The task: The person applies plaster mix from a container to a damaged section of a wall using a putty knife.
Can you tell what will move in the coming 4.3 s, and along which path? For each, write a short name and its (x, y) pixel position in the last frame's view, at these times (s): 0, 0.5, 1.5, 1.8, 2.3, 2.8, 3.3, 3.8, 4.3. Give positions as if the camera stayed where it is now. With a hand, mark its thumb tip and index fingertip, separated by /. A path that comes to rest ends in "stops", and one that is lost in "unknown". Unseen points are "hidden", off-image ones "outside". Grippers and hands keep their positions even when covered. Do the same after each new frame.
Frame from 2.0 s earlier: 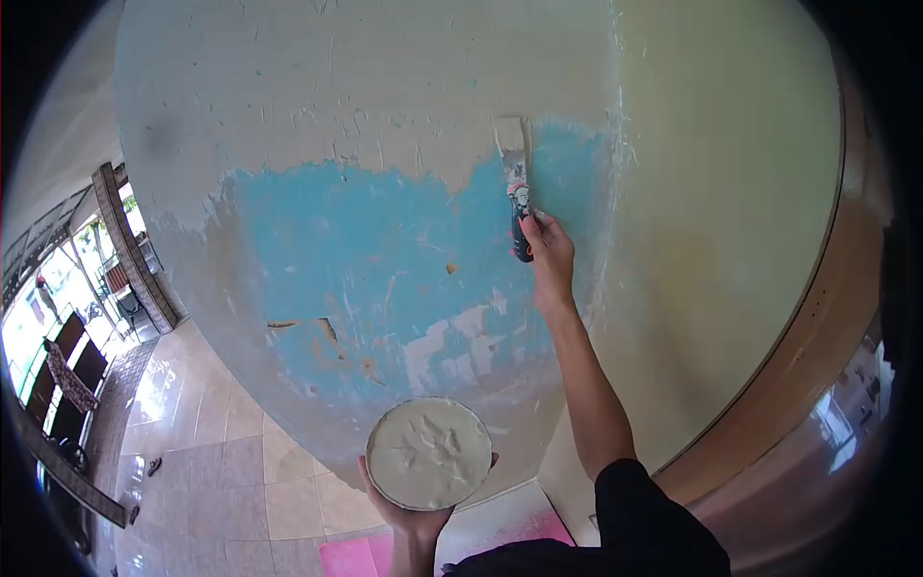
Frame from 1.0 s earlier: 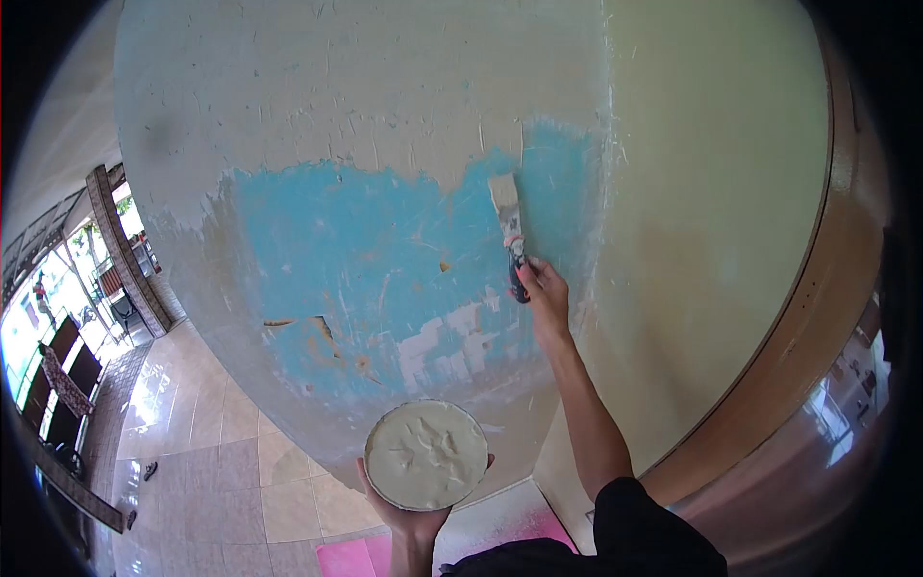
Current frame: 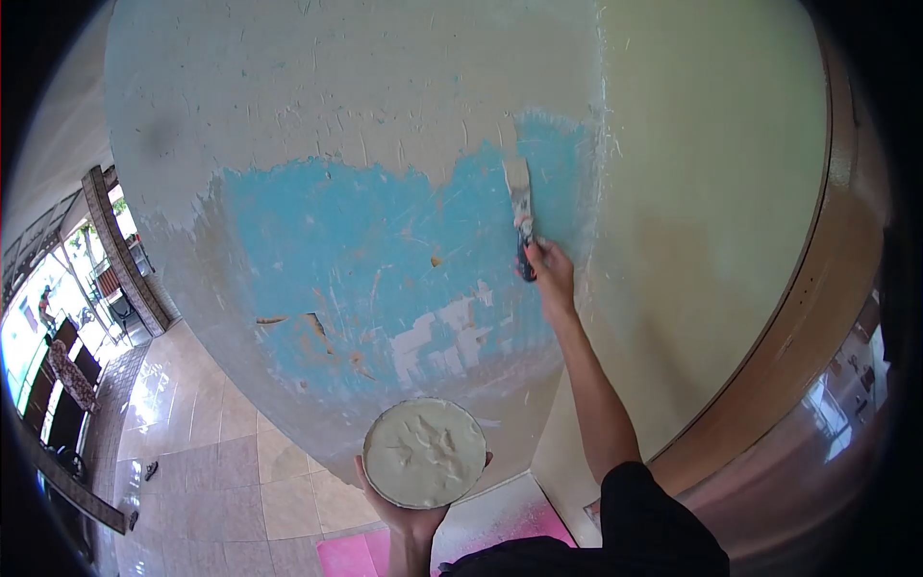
putty knife with black and orange handle: (524, 221) (524, 195) (529, 204) (533, 182) (518, 188) (521, 200) (520, 213) (519, 248) (527, 277)
right hand: (529, 243)/(525, 240) (531, 222)/(528, 221) (536, 231)/(530, 229) (541, 205)/(534, 203) (526, 213)/(522, 212) (528, 229)/(523, 226) (526, 243)/(523, 240) (523, 271)/(519, 267) (535, 300)/(531, 297)

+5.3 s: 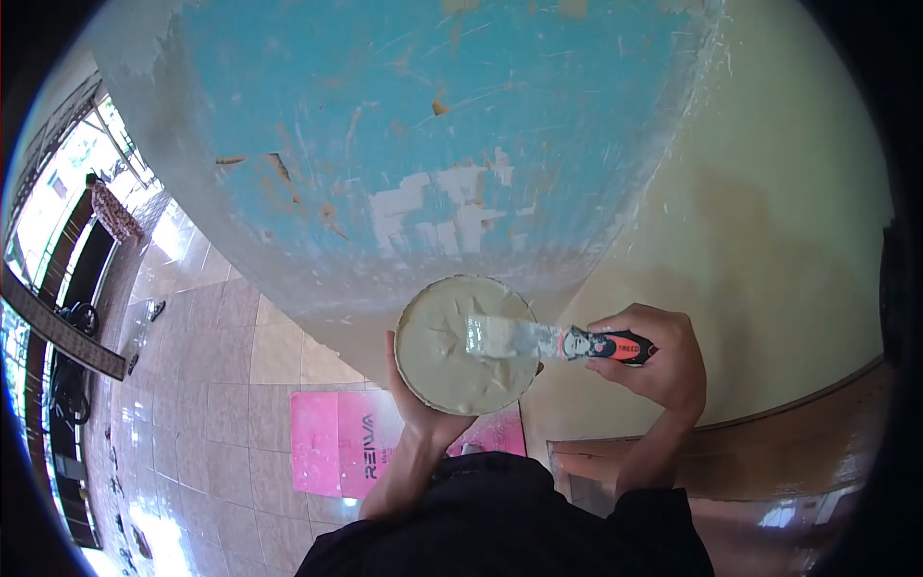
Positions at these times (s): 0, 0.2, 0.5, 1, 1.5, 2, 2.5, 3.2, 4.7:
putty knife with black and orange handle: (562, 343) (555, 364) (528, 378) (504, 382) (503, 352) (496, 334) (480, 337) (492, 332) (612, 42)
round container of plaster mix: (467, 345) (456, 351) (451, 359) (431, 358) (428, 341) (417, 336) (405, 331) (405, 339) hidden
left hand: (385, 337)/(452, 308) (375, 342)/(441, 313) (370, 345)/(439, 318) (352, 346)/(424, 319) (351, 330)/(418, 304) unknown
right hand: (597, 357)/(600, 324) (589, 374)/(590, 346) (566, 385)/(564, 359) (530, 395)/(531, 371) (531, 376)/(531, 360) (523, 360)/(519, 364) (513, 349)/(497, 365) (514, 362)/(510, 370) (593, 78)/(619, 68)

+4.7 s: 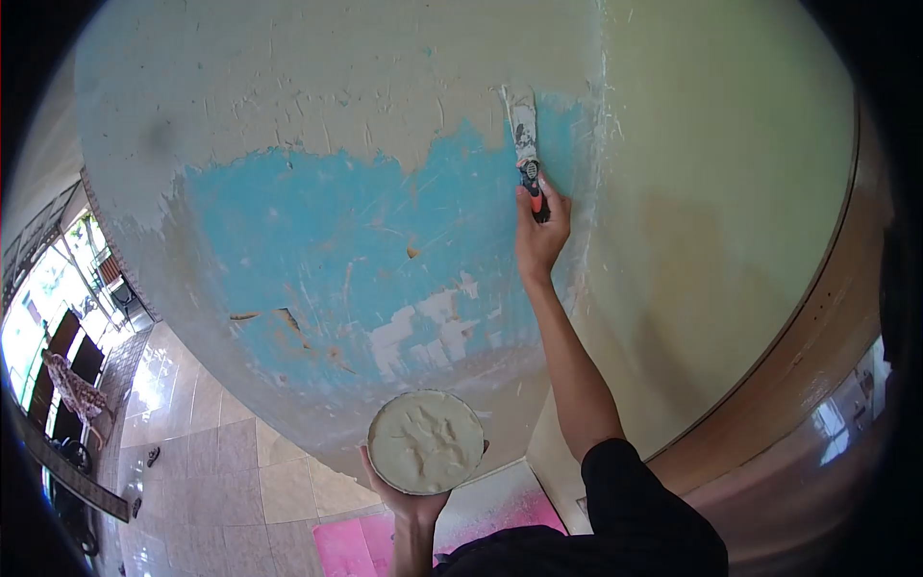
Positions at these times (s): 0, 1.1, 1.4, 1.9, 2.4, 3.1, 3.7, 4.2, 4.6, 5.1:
putty knife with black and orange handle: (526, 156) (553, 152) (552, 162) (557, 179) (536, 157) (522, 155) (519, 174) (531, 172) (542, 141) (554, 134)
right hand: (519, 192)/(536, 176) (544, 190)/(563, 163) (544, 206)/(560, 177) (545, 220)/(562, 197) (530, 195)/(547, 177) (522, 195)/(537, 183) (517, 212)/(532, 198) (527, 208)/(540, 197) (540, 181)/(555, 171) (553, 176)/(567, 166)

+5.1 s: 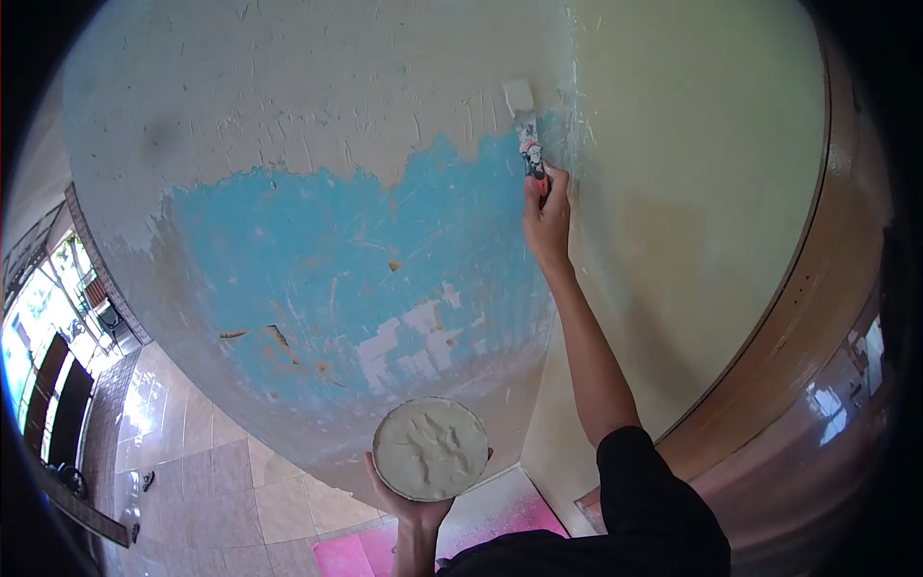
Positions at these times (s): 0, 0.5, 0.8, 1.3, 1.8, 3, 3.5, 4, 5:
putty knife with black and orange handle: (528, 143) (538, 147) (546, 201) (530, 211) (518, 214) (509, 228) (491, 247) (491, 246) (550, 155)
right hand: (529, 184)/(541, 173) (538, 184)/(551, 173) (544, 225)/(555, 213) (531, 236)/(542, 223) (515, 238)/(528, 225) (507, 256)/(518, 241) (490, 275)/(503, 255) (490, 271)/(503, 255) (543, 190)/(554, 186)

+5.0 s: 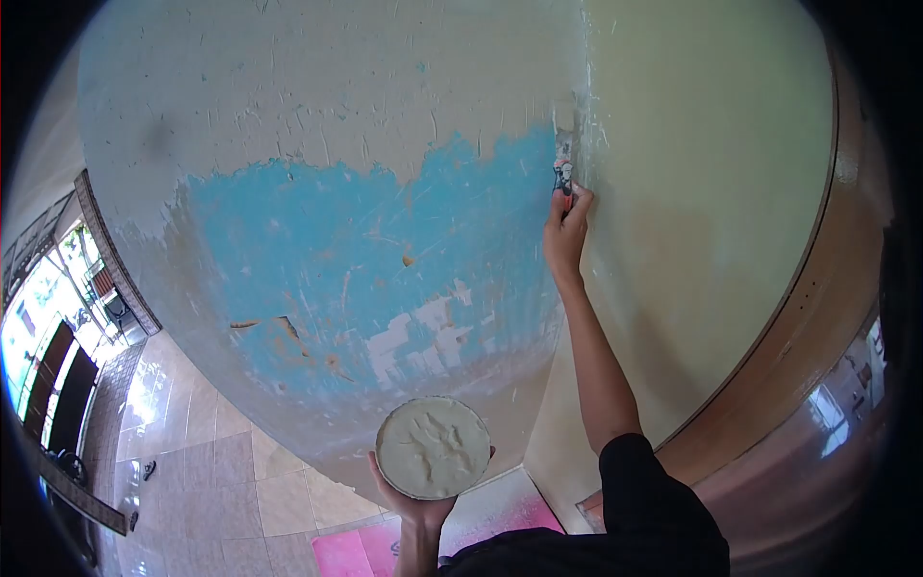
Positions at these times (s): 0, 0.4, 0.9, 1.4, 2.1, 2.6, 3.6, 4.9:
putty knife with black and orange handle: (564, 156) (563, 210) (507, 411) (543, 448) (501, 448) (509, 458) (591, 415) (552, 426)
round container of plaster mix: hidden hidden (423, 432) (438, 437) (428, 450) (431, 447) (499, 431) (472, 443)
right hand: (557, 190)/(567, 187) (578, 232)/(559, 241) (527, 427)/(533, 409) (569, 460)/(575, 440) (530, 470)/(525, 442) (549, 476)/(535, 451) (620, 415)/(619, 396) (576, 439)/(572, 423)

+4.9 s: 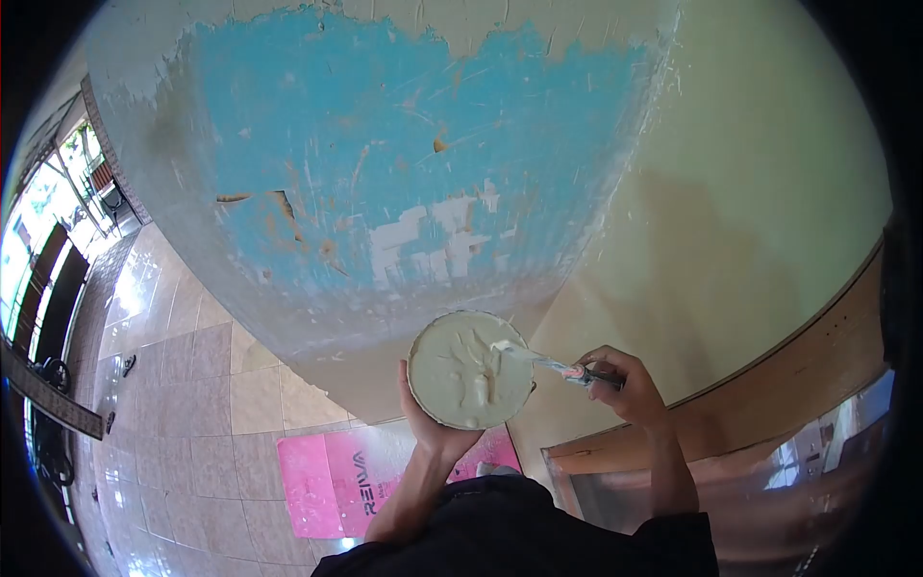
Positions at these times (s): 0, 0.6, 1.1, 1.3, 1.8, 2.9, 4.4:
putty knife with black and orange handle: (560, 368) (615, 243) (645, 122) (648, 111) (659, 82) (631, 107) (645, 93)
round container of plaster mix: (470, 369) (475, 343) (467, 343) (465, 344) (471, 344) (466, 347) (473, 344)
left hand: (401, 363)/(457, 336) (408, 337)/(464, 308) (399, 342)/(449, 310) (400, 342)/(448, 310) (406, 340)/(454, 309) (401, 342)/(448, 311) (408, 336)/(454, 307)
right hand: (582, 389)/(581, 371) (603, 270)/(606, 261) (623, 151)/(645, 141) (625, 141)/(648, 131) (640, 110)/(659, 103) (619, 143)/(636, 133) (634, 133)/(650, 123)

